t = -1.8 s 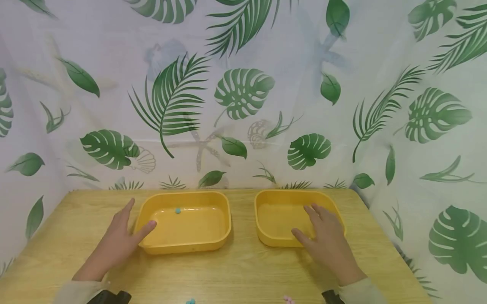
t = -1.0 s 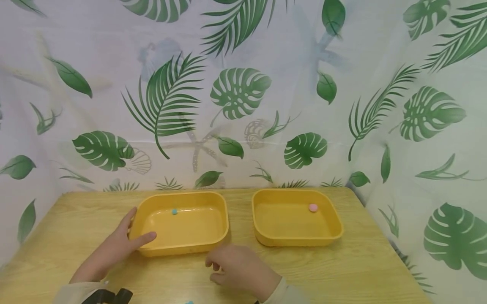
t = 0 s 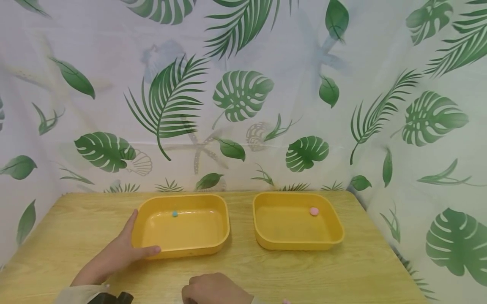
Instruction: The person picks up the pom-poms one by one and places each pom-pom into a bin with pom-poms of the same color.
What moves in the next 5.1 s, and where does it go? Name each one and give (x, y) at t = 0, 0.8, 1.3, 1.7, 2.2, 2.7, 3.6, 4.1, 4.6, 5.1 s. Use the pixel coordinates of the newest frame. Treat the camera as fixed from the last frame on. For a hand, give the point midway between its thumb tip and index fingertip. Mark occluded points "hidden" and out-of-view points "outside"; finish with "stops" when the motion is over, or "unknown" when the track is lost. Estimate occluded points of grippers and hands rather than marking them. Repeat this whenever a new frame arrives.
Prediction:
small blue pom-pom: hidden hidden (203, 259) (205, 257) (207, 253) (209, 251) hidden hidden hidden (195, 232)
right hand: (200, 301) (208, 268) (214, 251) (215, 251) (218, 246) (217, 243) (211, 215) (203, 208) (204, 216) (202, 216)

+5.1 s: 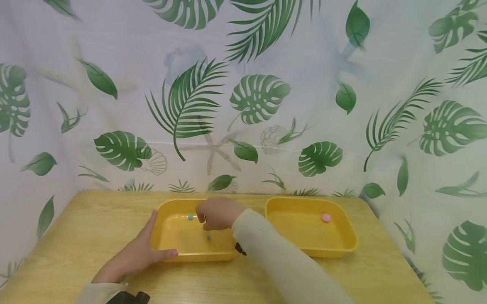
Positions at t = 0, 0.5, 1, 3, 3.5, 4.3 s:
right hand: (215, 220) (239, 232) (226, 268) (204, 299) (209, 297) (228, 276)

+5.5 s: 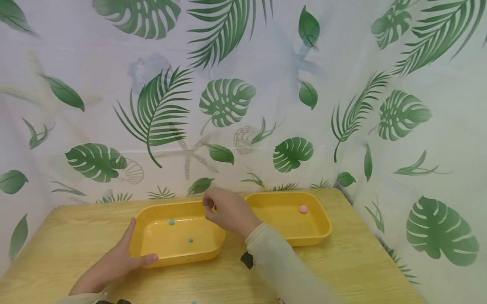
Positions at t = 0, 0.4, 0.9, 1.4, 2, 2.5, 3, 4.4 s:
right hand: (218, 204) (203, 205) (198, 226) (202, 224) (208, 266) (204, 296) (202, 299) (208, 280)

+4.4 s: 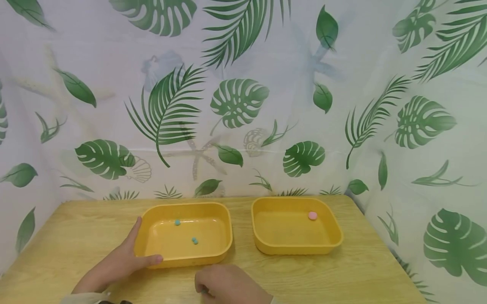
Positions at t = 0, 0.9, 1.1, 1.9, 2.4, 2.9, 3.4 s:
right hand: (213, 285) (218, 265) (222, 255) (217, 207) (210, 214) (209, 226) (205, 226)

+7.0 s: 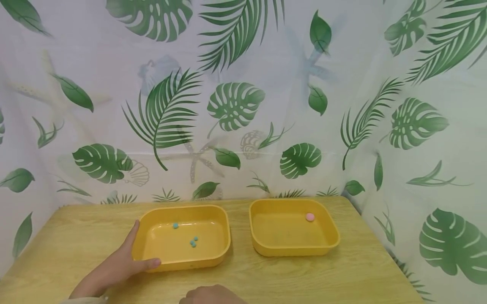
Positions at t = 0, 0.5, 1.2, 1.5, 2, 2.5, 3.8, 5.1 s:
right hand: outside outside (205, 294) (206, 290) (206, 291) (208, 289) (224, 238) (208, 225)

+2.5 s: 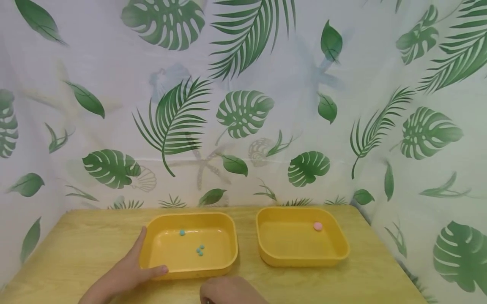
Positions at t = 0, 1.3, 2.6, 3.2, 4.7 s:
right hand: (215, 299) (232, 247) (214, 232) (213, 239) (219, 272)

